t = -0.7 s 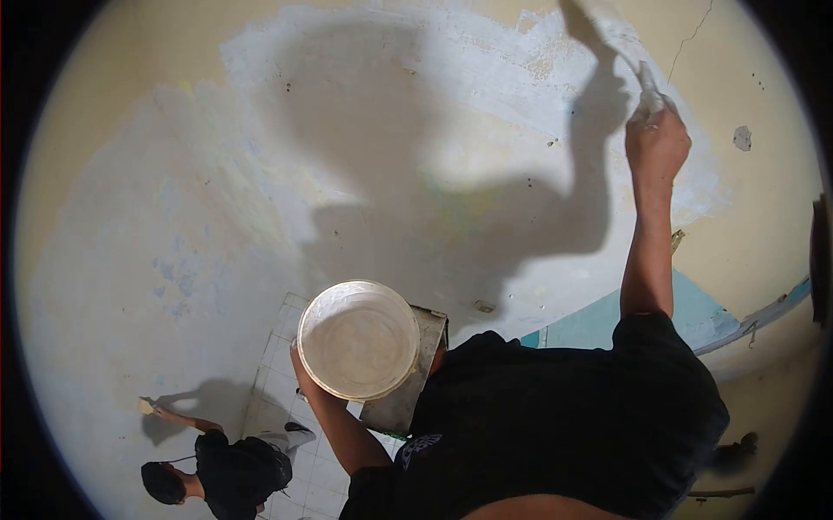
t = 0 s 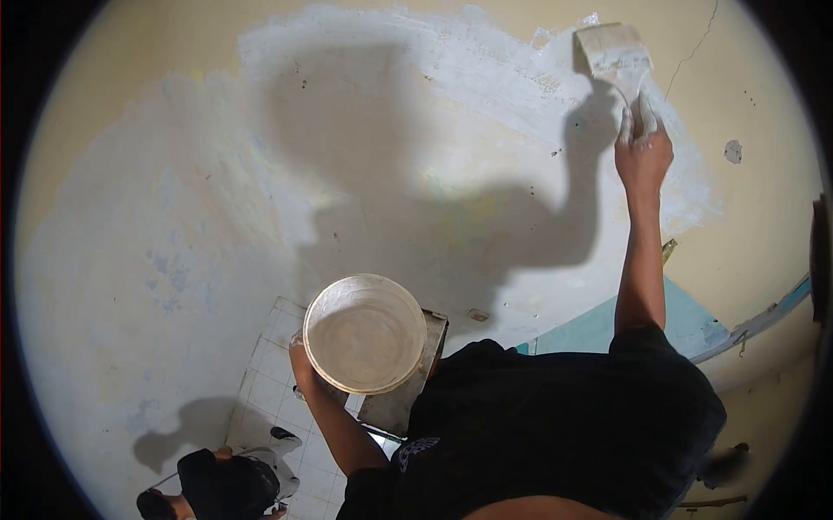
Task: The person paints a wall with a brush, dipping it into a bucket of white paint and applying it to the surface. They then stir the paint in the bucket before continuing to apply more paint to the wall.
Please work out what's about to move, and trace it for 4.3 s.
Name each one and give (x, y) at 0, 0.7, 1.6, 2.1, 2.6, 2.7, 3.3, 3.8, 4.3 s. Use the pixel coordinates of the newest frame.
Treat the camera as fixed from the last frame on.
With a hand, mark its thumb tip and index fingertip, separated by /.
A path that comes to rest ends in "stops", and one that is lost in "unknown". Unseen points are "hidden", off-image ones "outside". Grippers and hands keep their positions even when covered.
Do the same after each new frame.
wide paint brush: (623, 71) (664, 92) (614, 88) (568, 124) (680, 94) (695, 90) (591, 117) (600, 82) (601, 65)
right hand: (629, 111)/(640, 92) (659, 137)/(668, 127) (624, 134)/(626, 100) (570, 173)/(573, 165) (676, 133)/(688, 125) (688, 127)/(698, 119) (606, 161)/(605, 138) (587, 135)/(597, 129) (597, 116)/(605, 105)

